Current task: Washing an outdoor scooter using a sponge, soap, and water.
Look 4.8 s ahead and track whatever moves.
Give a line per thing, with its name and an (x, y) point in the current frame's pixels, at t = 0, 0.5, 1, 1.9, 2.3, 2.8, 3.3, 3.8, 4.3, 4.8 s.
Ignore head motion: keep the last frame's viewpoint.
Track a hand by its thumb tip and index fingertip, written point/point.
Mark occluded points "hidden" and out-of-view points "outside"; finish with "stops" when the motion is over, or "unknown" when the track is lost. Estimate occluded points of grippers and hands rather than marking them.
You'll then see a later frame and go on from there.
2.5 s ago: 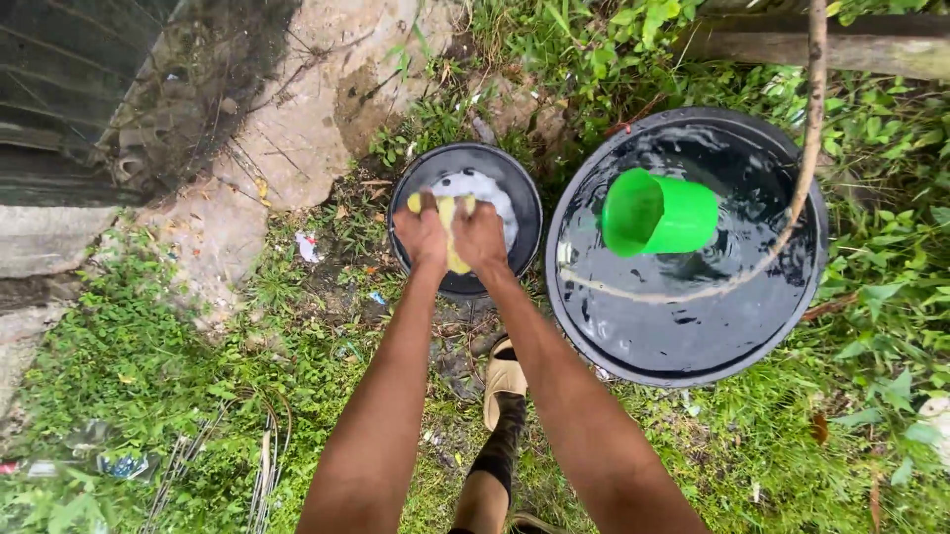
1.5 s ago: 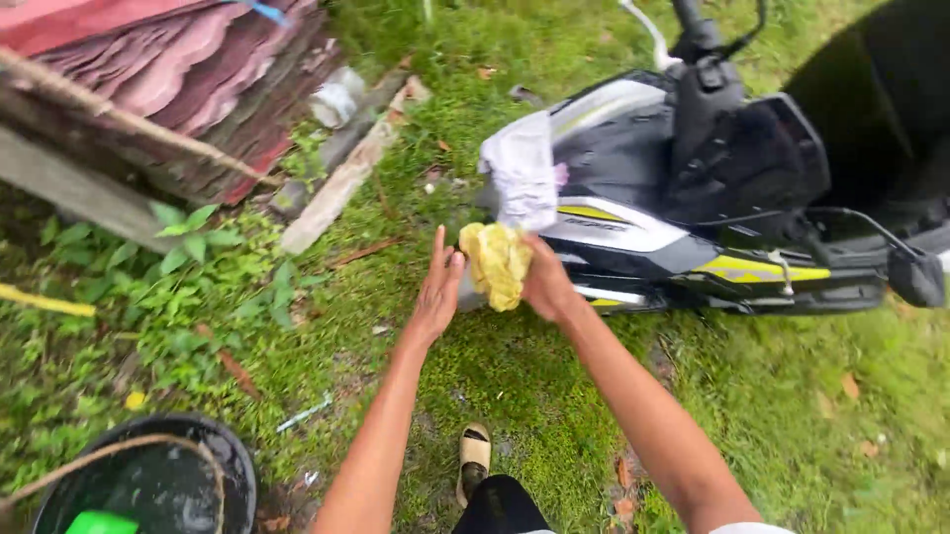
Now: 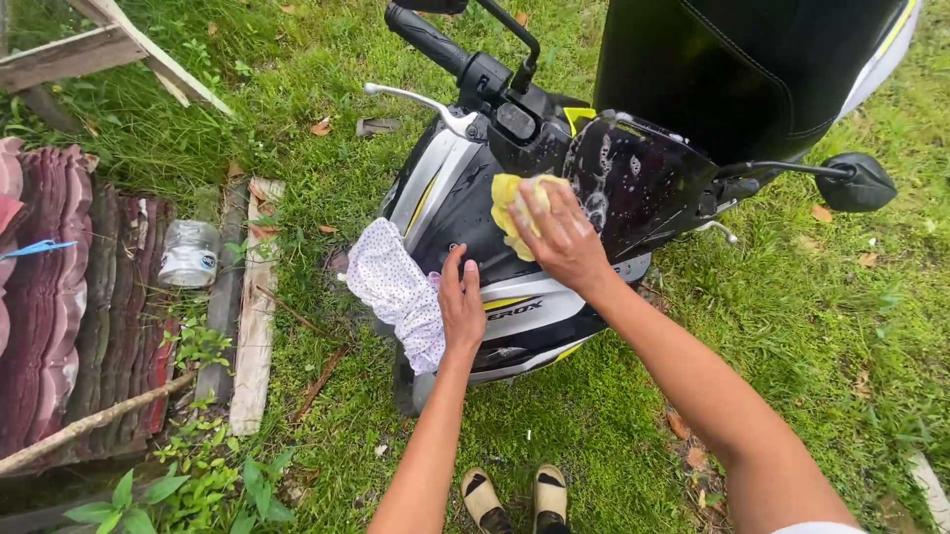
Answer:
yellow washing cloth: (522, 209) (533, 212) (519, 186) (501, 185) (554, 127) (562, 150) (664, 144) (708, 154) (796, 96) (640, 257)
left hand: (470, 265)/(465, 247) (488, 262)/(484, 244) (502, 262)/(485, 233) (513, 267)/(485, 234) (517, 267)/(489, 233) (528, 273)/(495, 239) (529, 268)/(496, 236) (527, 253)/(496, 219) (527, 242)/(495, 210) (660, 187)/(634, 134)
right hand: (527, 211)/(510, 191) (526, 230)/(509, 209) (541, 173)/(533, 141) (510, 200)/(509, 202) (541, 113)/(575, 97) (554, 129)/(541, 116) (659, 110)/(666, 127) (697, 121)/(713, 144) (814, 76)/(819, 93) (641, 250)/(662, 250)

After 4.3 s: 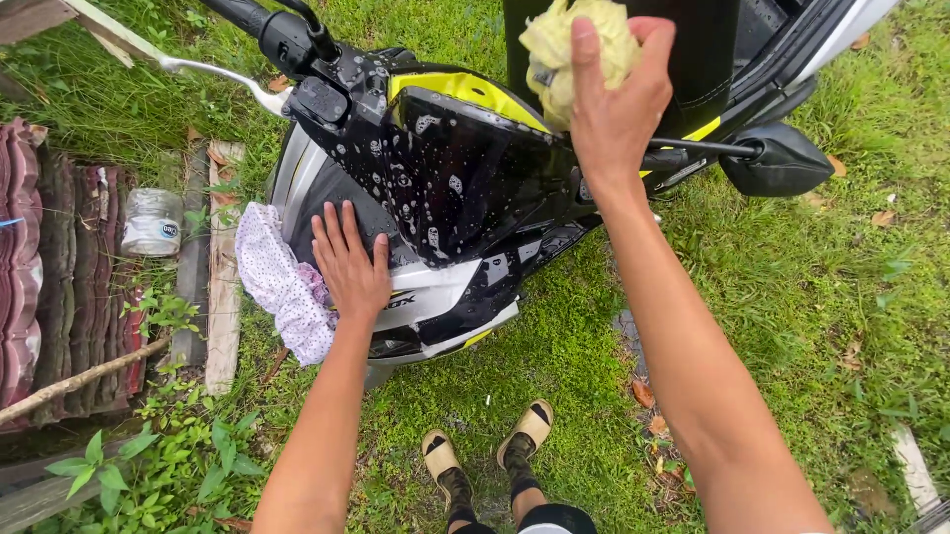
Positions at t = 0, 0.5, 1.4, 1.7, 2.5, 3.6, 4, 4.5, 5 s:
yellow washing cloth: (576, 59) (478, 248) (530, 209) (533, 231) (590, 190) (509, 238) (558, 215) (591, 155) (688, 144)
left hand: (378, 236)/(343, 203) (440, 183)/(396, 125) (487, 170)/(427, 133) (495, 181)/(438, 150) (510, 172)/(437, 145) (515, 167)/(441, 133) (513, 163)/(435, 134) (488, 163)/(414, 147) (655, 178)/(641, 146)
right hand: (575, 35)/(613, 49) (479, 241)/(503, 237) (514, 222)/(549, 207) (564, 229)/(569, 220) (607, 181)/(609, 181) (523, 241)/(543, 226) (566, 218)/(580, 209) (588, 147)/(607, 124) (712, 125)/(723, 127)

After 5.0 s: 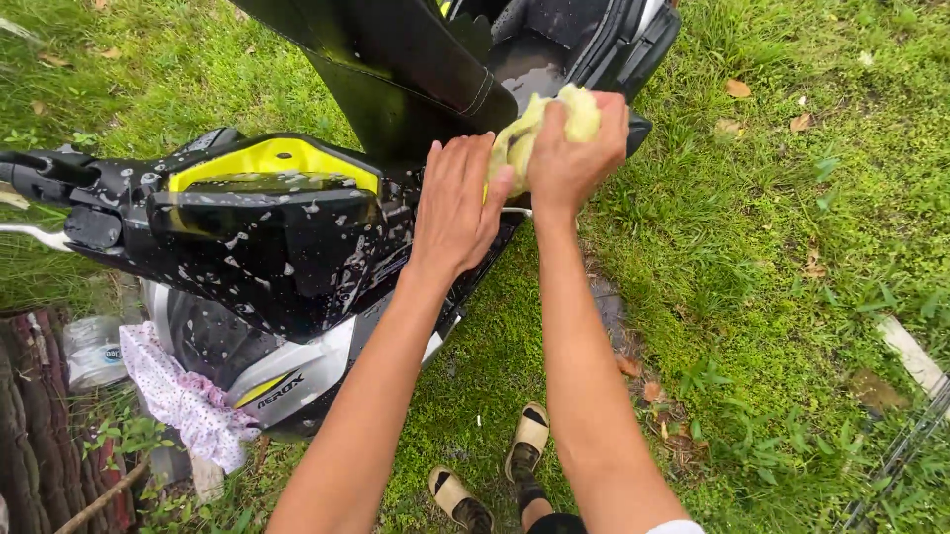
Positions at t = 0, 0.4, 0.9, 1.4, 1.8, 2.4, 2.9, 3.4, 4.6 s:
yellow washing cloth: (540, 131) (607, 119) (626, 145) (590, 164) (650, 121) (613, 176) (576, 100) (548, 166) (507, 150)
left hand: (502, 172)/(494, 140) (516, 111)/(486, 167) (505, 129)/(491, 171) (474, 149)/(463, 193) (498, 109)/(488, 154) (507, 114)/(498, 158) (502, 133)/(497, 172) (499, 145)/(497, 177) (467, 100)/(444, 157)
right hand: (560, 107)/(571, 108) (646, 71)/(653, 58) (661, 101)/(667, 108) (614, 107)/(610, 112) (632, 111)/(642, 102) (711, 171)/(674, 151) (671, 110)/(652, 103) (634, 157)/(582, 126) (508, 157)/(516, 149)

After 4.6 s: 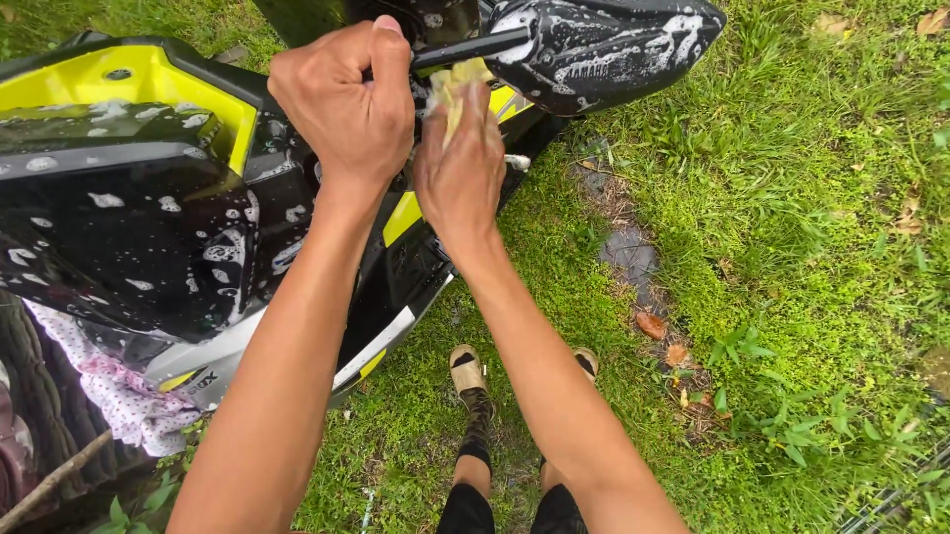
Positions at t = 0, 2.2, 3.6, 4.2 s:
yellow washing cloth: (460, 95) (444, 235) (294, 289) (295, 261)
left hand: (384, 16)/(361, 99) (377, 116)/(343, 58) (271, 363)/(243, 320) (288, 335)/(253, 295)
right hand: (459, 102)/(473, 94) (460, 232)/(450, 216) (248, 343)/(262, 292) (269, 296)/(303, 259)

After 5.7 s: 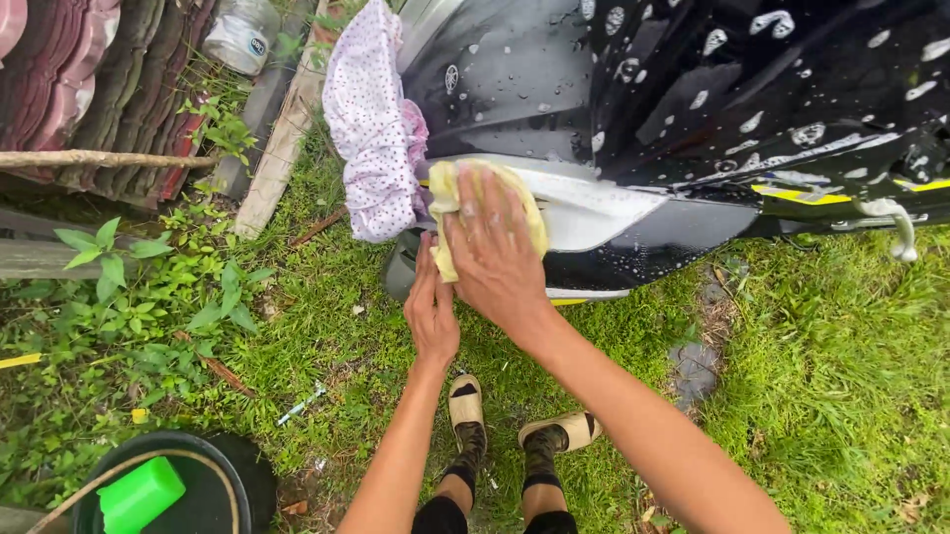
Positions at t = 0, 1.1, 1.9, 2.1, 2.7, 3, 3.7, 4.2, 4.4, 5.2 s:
yellow washing cloth: (484, 212) (518, 57) outside outside (572, 5) (567, 34) outside (495, 1) (487, 31) (473, 66)
left hand: (438, 281)/(434, 242) (476, 207)/(476, 175) outside outside (575, 1)/outside (559, 39)/(573, 23) (506, 15)/outside (494, 28)/outside (486, 42)/(466, 25) (504, 70)/(486, 78)
right hand: (474, 272)/(459, 215) (504, 102)/(540, 43) outside outside outside outside outside outside outside outside

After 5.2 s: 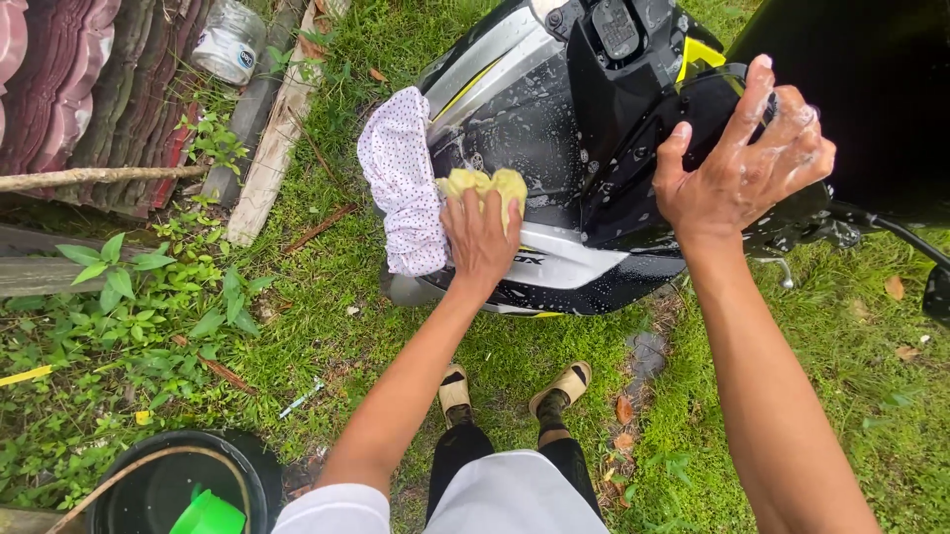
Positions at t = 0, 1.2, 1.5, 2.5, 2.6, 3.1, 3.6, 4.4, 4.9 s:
yellow washing cloth: (484, 193) (486, 304) (513, 344) outside outside outside outside outside outside
left hand: (514, 200)/(495, 202) (506, 293)/(497, 290) (531, 346)/(521, 341) outside outside outside outside outside outside
right hand: (687, 123)/(769, 64) (684, 192)/(766, 135) (693, 206)/(770, 144) outside outside outside outside outside outside

